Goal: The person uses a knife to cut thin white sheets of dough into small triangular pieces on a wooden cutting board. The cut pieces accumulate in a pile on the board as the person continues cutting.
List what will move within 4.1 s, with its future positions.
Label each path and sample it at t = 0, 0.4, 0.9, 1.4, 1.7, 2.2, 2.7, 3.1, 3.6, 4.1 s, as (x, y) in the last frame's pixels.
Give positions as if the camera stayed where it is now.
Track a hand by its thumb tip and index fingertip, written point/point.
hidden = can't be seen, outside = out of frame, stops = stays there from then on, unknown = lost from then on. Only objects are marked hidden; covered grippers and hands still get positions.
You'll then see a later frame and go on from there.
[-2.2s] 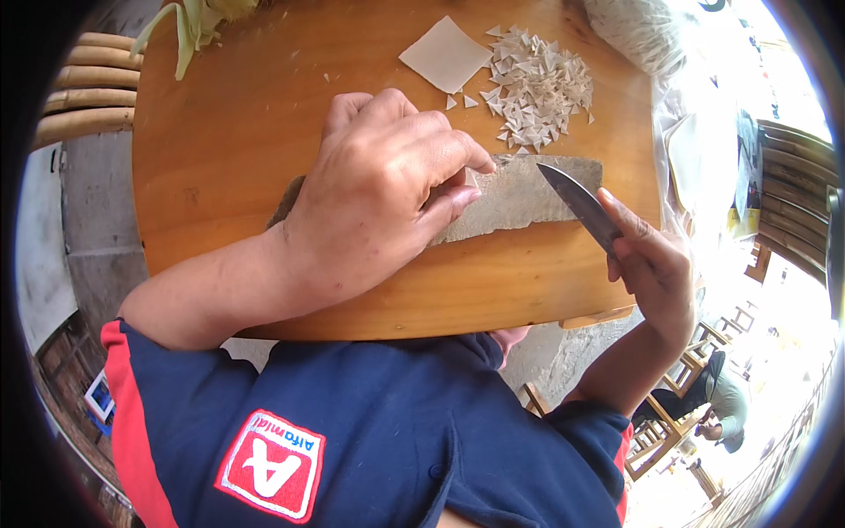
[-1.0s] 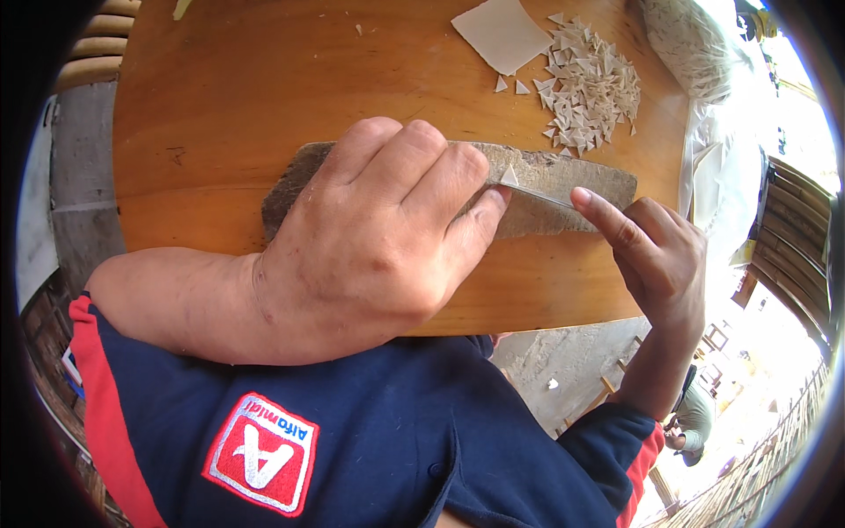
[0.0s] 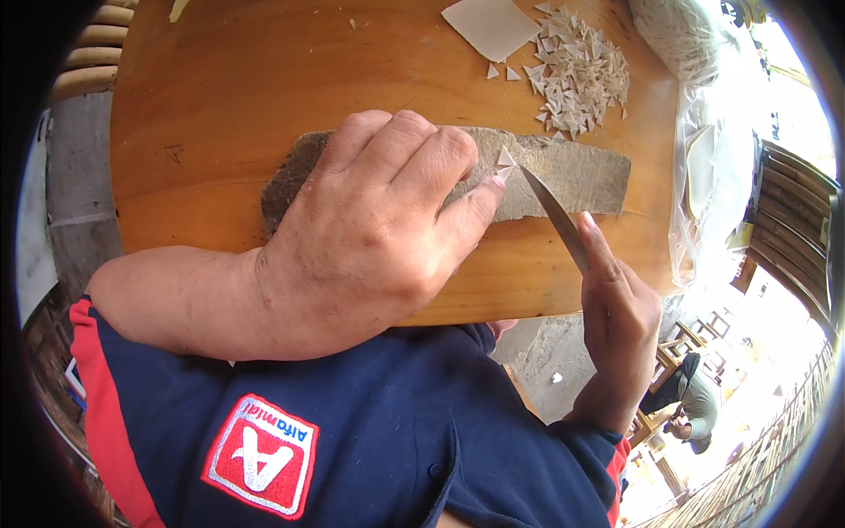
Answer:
small kitchen knife: (562, 224) (553, 217) (548, 203) (550, 245) (596, 191) (567, 203) (541, 204) (538, 201) (534, 204) (566, 215)
small white dough piece: (504, 172) (504, 171) (502, 170) (505, 166) (512, 149) (508, 151) (511, 142) (507, 147) stops
left hand: (433, 233)/(493, 182) (436, 237)/(495, 187) (434, 234)/(491, 188) (431, 208)/(507, 164) (426, 176)/(507, 151) (433, 173)/(504, 151) (436, 172)/(508, 146) (430, 176)/(499, 150) (430, 176)/(499, 150) (441, 168)/(483, 152)
right hand: (594, 275)/(579, 219) (594, 271)/(566, 205) (607, 264)/(568, 196) (592, 294)/(569, 233) (629, 243)/(616, 185) (598, 251)/(584, 195) (553, 278)/(562, 196) (560, 275)/(556, 190) (558, 284)/(551, 194) (591, 268)/(577, 207)

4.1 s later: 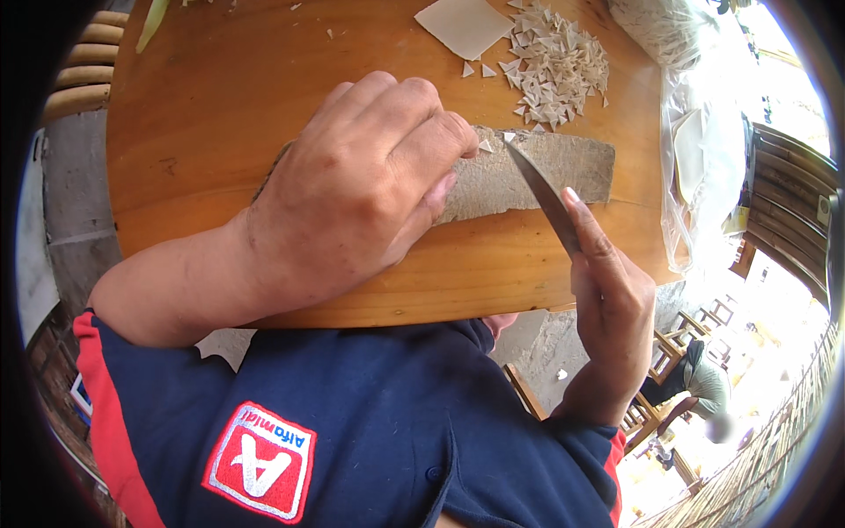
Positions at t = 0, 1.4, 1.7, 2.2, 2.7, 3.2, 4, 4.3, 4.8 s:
small kitchen knife: (552, 207) (648, 111) (642, 115) (626, 110) (624, 110) (619, 116) (632, 127) (610, 162) (502, 190)
thin white dough sheet: (465, 24) (474, 14) outside (448, 6) (472, 138) (462, 178) (482, 176) stops
left hand: (423, 167)/(461, 148) (443, 44)/outside (451, 15)/outside (431, 19)/(438, 2) (427, 128)/(469, 132) (394, 160)/(466, 169) (418, 163)/(487, 160) (417, 231)/(462, 189) (416, 248)/(466, 193)
right hand: (581, 258)/(562, 198) (656, 151)/(656, 142) (647, 149)/(651, 140) (633, 146)/(632, 151) (630, 145)/(629, 148) (626, 152)/(628, 145) (635, 164)/(645, 150) (610, 206)/(617, 175) (561, 245)/(532, 185)

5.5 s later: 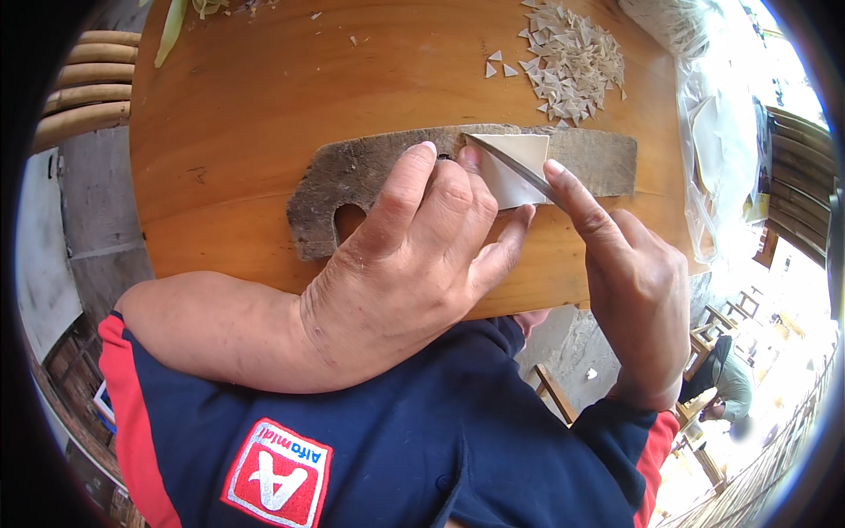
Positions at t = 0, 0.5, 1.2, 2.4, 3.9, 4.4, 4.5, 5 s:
small kitchen knife: (531, 177) (551, 205) (585, 241) (594, 217) (531, 226) (524, 223) (524, 224) (520, 258)
thin white dough sheet: (508, 169) (511, 170) (503, 182) (526, 174) (510, 174) (507, 175) (507, 176) (517, 174)
large white dough triangle: hidden hidden (534, 151) (538, 122) (450, 66) stops
left hand: (456, 241)/(503, 204) (466, 243)/(508, 208) (464, 245)/(510, 207) (480, 174)/(499, 137) (458, 259)/(484, 210) (458, 259)/(485, 210) (458, 259)/(488, 211) (448, 257)/(486, 211)
right hand: (602, 241)/(556, 169) (597, 284)/(579, 201) (628, 302)/(607, 233) (611, 265)/(616, 208) (551, 296)/(557, 213) (538, 305)/(546, 216) (532, 305)/(549, 214) (529, 347)/(538, 259)

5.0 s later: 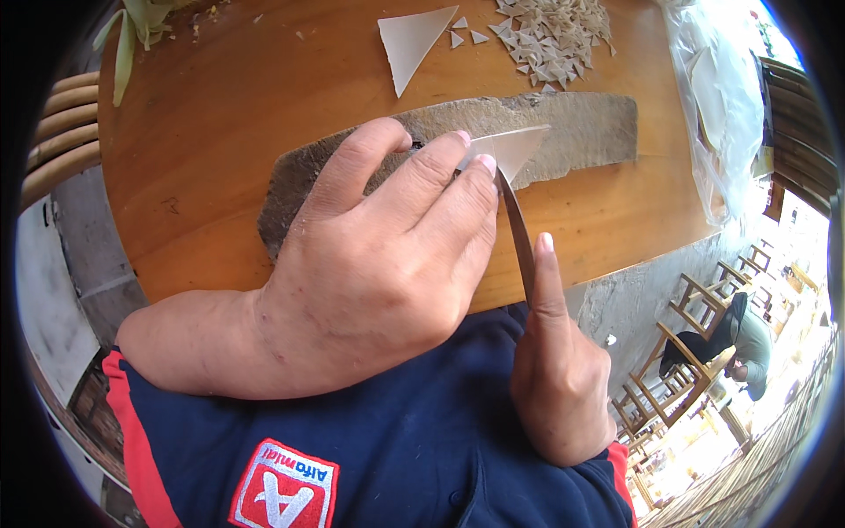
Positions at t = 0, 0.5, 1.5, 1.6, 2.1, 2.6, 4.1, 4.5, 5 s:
small kitchen knife: (520, 240) (527, 244) (522, 210) (524, 218) (558, 215) (518, 208) (507, 212) (506, 210) (502, 189)
thin white dough sheet: (503, 150) (504, 151) (491, 150) (488, 151) (493, 152) (486, 153) (488, 162) stops
left hand: (439, 250)/(473, 196) (440, 247)/(475, 194) (436, 248)/(473, 193) (437, 246)/(473, 192) (449, 258)/(486, 186) (432, 250)/(461, 169) (448, 259)/(475, 194) stops
right hand: (540, 332)/(539, 241) (556, 319)/(552, 238) (550, 300)/(546, 197) (551, 308)/(547, 203) (575, 298)/(579, 210) (553, 288)/(537, 199) (525, 304)/(524, 207) (528, 308)/(533, 203) (498, 281)/(528, 189)

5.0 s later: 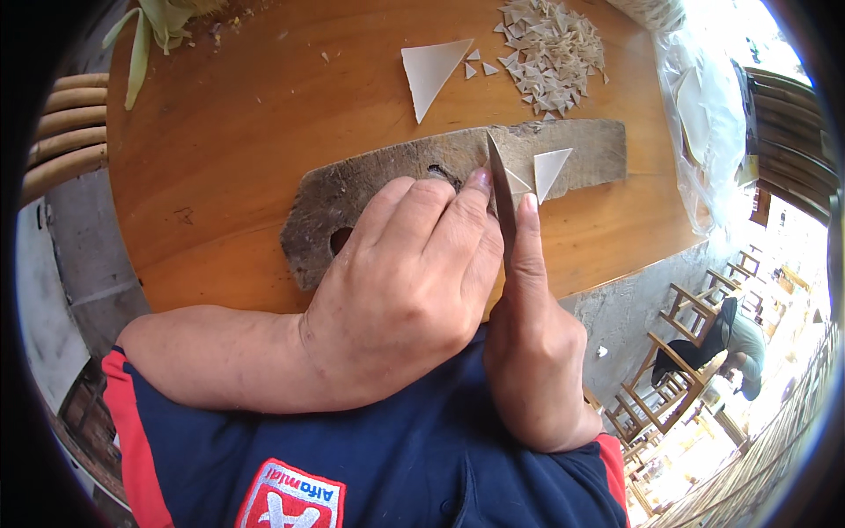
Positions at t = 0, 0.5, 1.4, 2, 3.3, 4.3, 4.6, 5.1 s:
small kitchen knife: (504, 206) (541, 237) (520, 204) (526, 205) (546, 240) (515, 246) (508, 236) (547, 235)
left hand: (454, 270)/(481, 212) (456, 270)/(483, 208) (445, 297)/(481, 203) (444, 294)/(484, 201) (453, 289)/(474, 202) (454, 284)/(470, 204) (451, 283)/(468, 203) (443, 313)/(470, 220)
right hand: (500, 291)/(529, 205) (547, 312)/(562, 224) (583, 241)/(541, 194) (593, 251)/(548, 196) (576, 303)/(563, 232) (548, 316)/(532, 238) (538, 314)/(529, 230) (573, 287)/(553, 222)

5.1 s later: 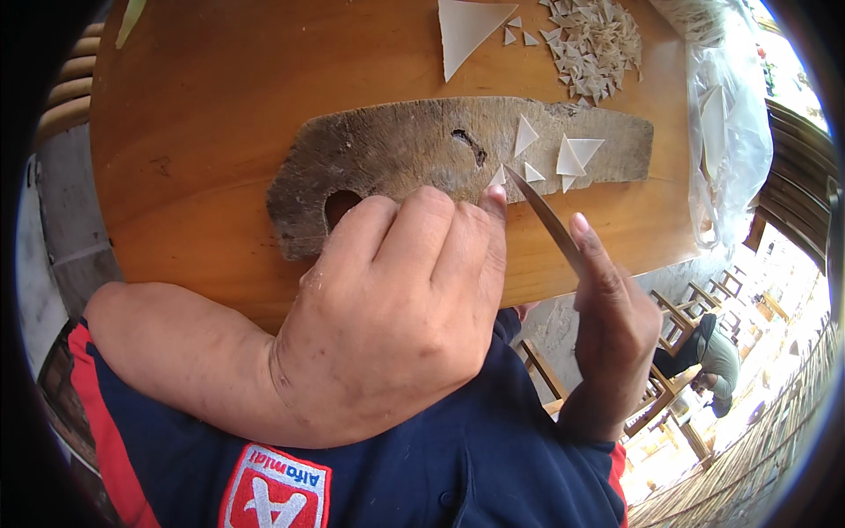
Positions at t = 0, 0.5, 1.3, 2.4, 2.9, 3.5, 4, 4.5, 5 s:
small kitchen knife: (556, 228) (543, 207) (581, 227) (565, 250) (557, 244) (545, 230) (537, 224) (558, 236) (528, 235)
left hand: (437, 301)/(482, 201) (441, 296)/(481, 202) (464, 280)/(521, 189) (460, 255)/(524, 166) (468, 254)/(530, 166) (457, 253)/(520, 174) (457, 252)/(518, 175) (460, 256)/(522, 175) (456, 106)/(510, 87)
right hand: (574, 287)/(568, 216) (605, 250)/(571, 197) (618, 269)/(605, 216) (581, 310)/(577, 248) (579, 309)/(570, 248) (560, 300)/(559, 238) (549, 305)/(561, 215) (558, 306)/(574, 235) (562, 299)/(552, 227)

